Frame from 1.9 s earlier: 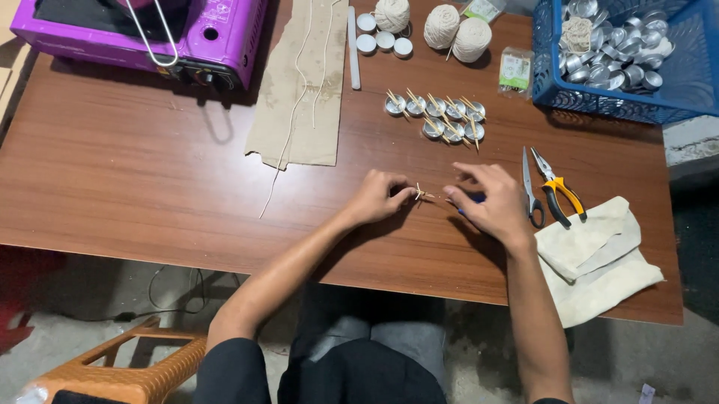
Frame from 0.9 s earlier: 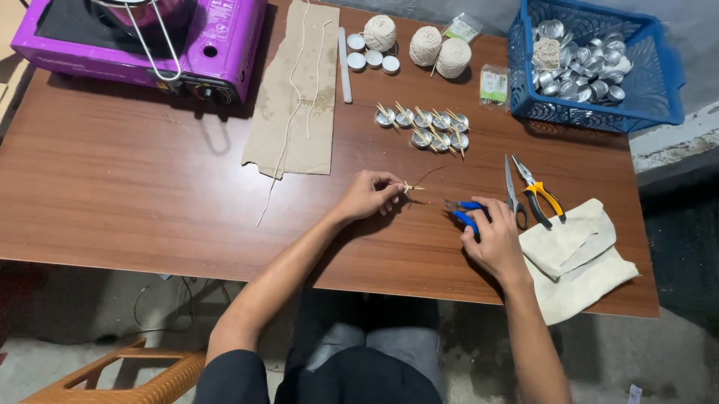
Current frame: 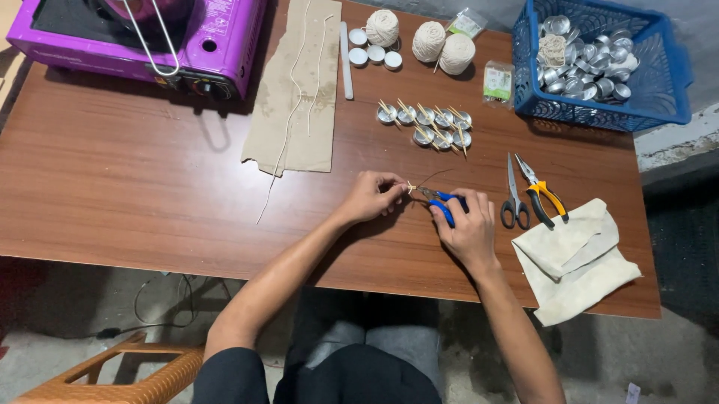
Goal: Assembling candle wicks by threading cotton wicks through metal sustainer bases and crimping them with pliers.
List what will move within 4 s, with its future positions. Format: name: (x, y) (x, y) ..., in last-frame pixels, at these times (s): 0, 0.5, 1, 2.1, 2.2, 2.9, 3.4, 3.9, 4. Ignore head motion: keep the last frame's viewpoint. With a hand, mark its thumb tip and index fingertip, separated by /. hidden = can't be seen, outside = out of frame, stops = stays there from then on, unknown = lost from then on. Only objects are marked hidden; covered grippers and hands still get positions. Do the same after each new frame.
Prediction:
blue-handled wire cutters: (444, 202) (444, 204) (438, 205) (432, 208) (431, 207) (453, 200) (452, 191) (465, 191) (465, 191)
thin dark wire piece: (434, 173) (432, 173) (431, 171) (430, 173) (429, 172) (475, 164) stops
left hand: (404, 188)/(409, 189) (405, 189)/(409, 190) (405, 193)/(410, 194) (402, 197)/(406, 205) (402, 196)/(405, 204) (402, 195)/(406, 200) (403, 185)/(409, 186) stops
right hand: (432, 207)/(449, 214) (432, 206)/(449, 214) (431, 210)/(445, 218) (432, 208)/(446, 224) (431, 208)/(445, 225) (452, 203)/(464, 214) (446, 200)/(461, 198) (421, 193)/(424, 182) (419, 191)/(421, 181)

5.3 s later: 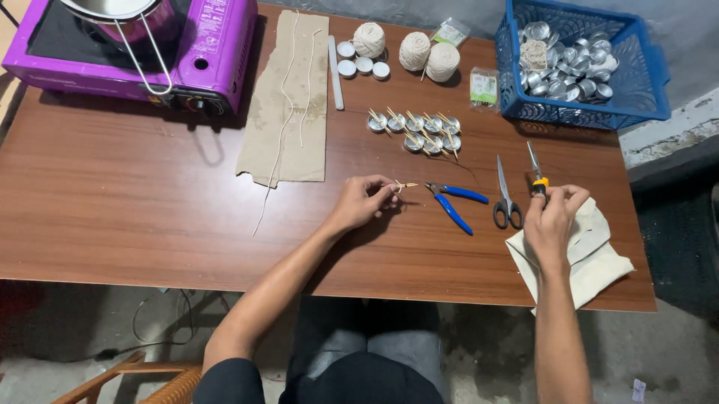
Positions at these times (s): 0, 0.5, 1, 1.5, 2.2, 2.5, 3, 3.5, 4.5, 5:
toothpick holder with cotton wick: (401, 185) (392, 166) (395, 168) (399, 173) (401, 176) (403, 180) (402, 179) (393, 171) (399, 198) (401, 200)
yellow and black needle-nose pliers: (540, 184) (437, 197) (429, 196) (426, 197) (425, 204) (426, 208) (429, 205) (442, 206) (451, 200) (448, 201)
left hand: (394, 188)/(400, 189) (385, 170)/(392, 167) (385, 172)/(392, 168) (391, 178)/(400, 173) (395, 182)/(402, 176) (397, 184)/(403, 177) (395, 182)/(403, 177) (385, 175)/(391, 171) (388, 199)/(393, 201) (390, 200)/(393, 205)
right hand: (541, 198)/(544, 198) (435, 210)/(430, 215) (424, 208)/(424, 222) (422, 209)/(423, 227) (413, 213)/(435, 180) (424, 225)/(423, 213) (432, 225)/(425, 201) (441, 228)/(437, 209) (461, 201)/(453, 190) (459, 205)/(447, 185)

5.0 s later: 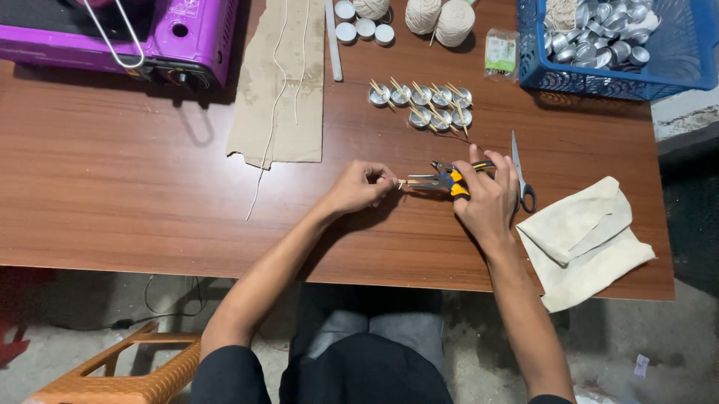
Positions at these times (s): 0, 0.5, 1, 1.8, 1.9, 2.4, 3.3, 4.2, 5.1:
right hand: (468, 186)/(456, 165) (466, 192)/(454, 173) (466, 194)/(454, 172) (466, 191)/(456, 176) (467, 193)/(457, 175) (467, 189)/(455, 172) (466, 188)/(455, 173) (468, 183)/(456, 163) (454, 172)/(455, 169)

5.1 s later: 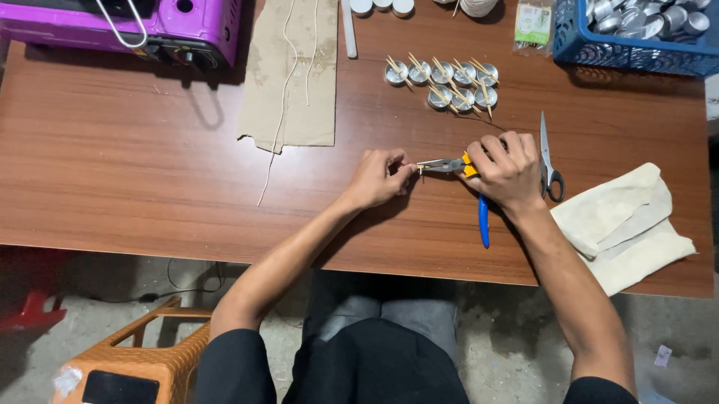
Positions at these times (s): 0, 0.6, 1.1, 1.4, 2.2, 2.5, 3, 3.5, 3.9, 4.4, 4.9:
toothpick holder with cotton wick: (422, 166) (422, 168) (424, 165) (424, 157) (439, 174) (439, 176) (442, 181) (444, 183) (443, 186) (448, 187) (449, 191)
yellow and black needle-nose pliers: (469, 165) (468, 164) (469, 159) (485, 149) (456, 163) (456, 165) (463, 173) stops
left hand: (411, 168)/(410, 173) (411, 167)/(407, 174) (412, 166)/(413, 171) (413, 158)/(420, 158) (427, 173)/(436, 173) (430, 176)/(437, 177) (432, 180)/(439, 181) (435, 186)/(444, 175) (435, 185)/(446, 173) (437, 188)/(448, 175) (437, 193)/(449, 186)
right hand: (475, 157)/(477, 154) (480, 155)/(479, 156) (474, 153)/(473, 141) (488, 151)/(483, 129) (450, 173)/(443, 151) (444, 169)/(444, 154) (453, 162)/(452, 149) (443, 171)/(452, 163) (447, 170)/(452, 165) (442, 174)/(452, 164) (449, 175)/(450, 151)

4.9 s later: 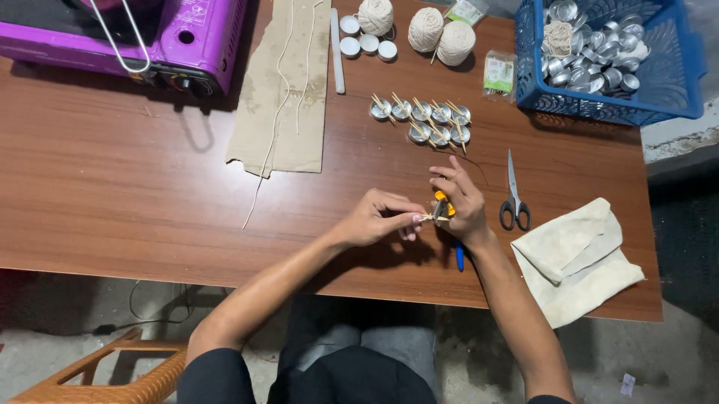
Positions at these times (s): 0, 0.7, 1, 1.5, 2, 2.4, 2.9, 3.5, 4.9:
toothpick holder with cotton wick: (430, 218) (418, 194) (419, 196) (417, 197) (417, 195) (415, 194) (412, 185) (409, 178) (416, 201)
yellow and black needle-nose pliers: (444, 203) (453, 198) (449, 200) (447, 204) (447, 202) (445, 201) (470, 186) (463, 190) (449, 195)
left hand: (420, 219)/(431, 213) (410, 199)/(418, 194) (411, 200)/(416, 197) (406, 198)/(414, 197) (407, 198)/(416, 198) (402, 196)/(413, 196) (399, 187)/(410, 185) (395, 179)/(407, 178) (409, 204)/(417, 204)
right hand: (430, 203)/(431, 181) (426, 206)/(425, 194) (420, 207)/(422, 197) (422, 199)/(422, 194) (423, 195)/(423, 193) (423, 196)/(422, 191) (452, 181)/(454, 177) (448, 188)/(450, 181) (421, 205)/(432, 191)

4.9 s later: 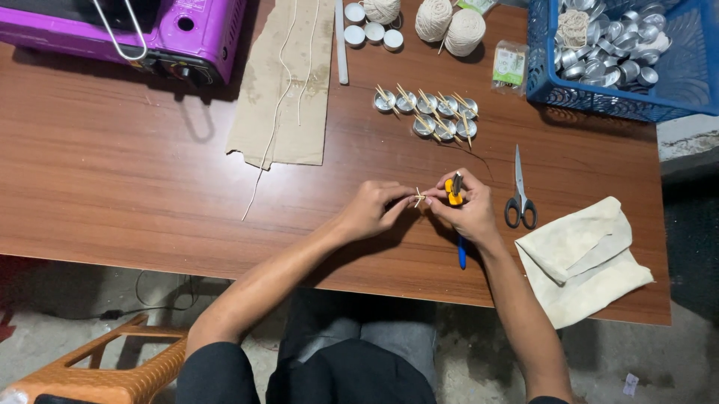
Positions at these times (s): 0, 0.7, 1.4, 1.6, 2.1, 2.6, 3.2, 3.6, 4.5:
toothpick holder with cotton wick: (420, 196) (420, 200) (420, 197) (419, 197) (421, 202) (429, 208) stops
left hand: (413, 199)/(420, 199) (412, 201)/(420, 201) (412, 200)/(421, 196) (410, 198)/(420, 196) (410, 195)/(421, 199) (417, 205)/(429, 208) (419, 209)/(432, 210) (423, 214)/(439, 209) (423, 215)/(437, 206)
right hand: (425, 200)/(437, 186) (425, 202)/(437, 190) (423, 199)/(436, 190) (425, 196)/(436, 181) (443, 199)/(438, 181) (432, 195)/(441, 175) (431, 191)/(438, 181) (439, 186)/(442, 177) (431, 190)/(437, 177)

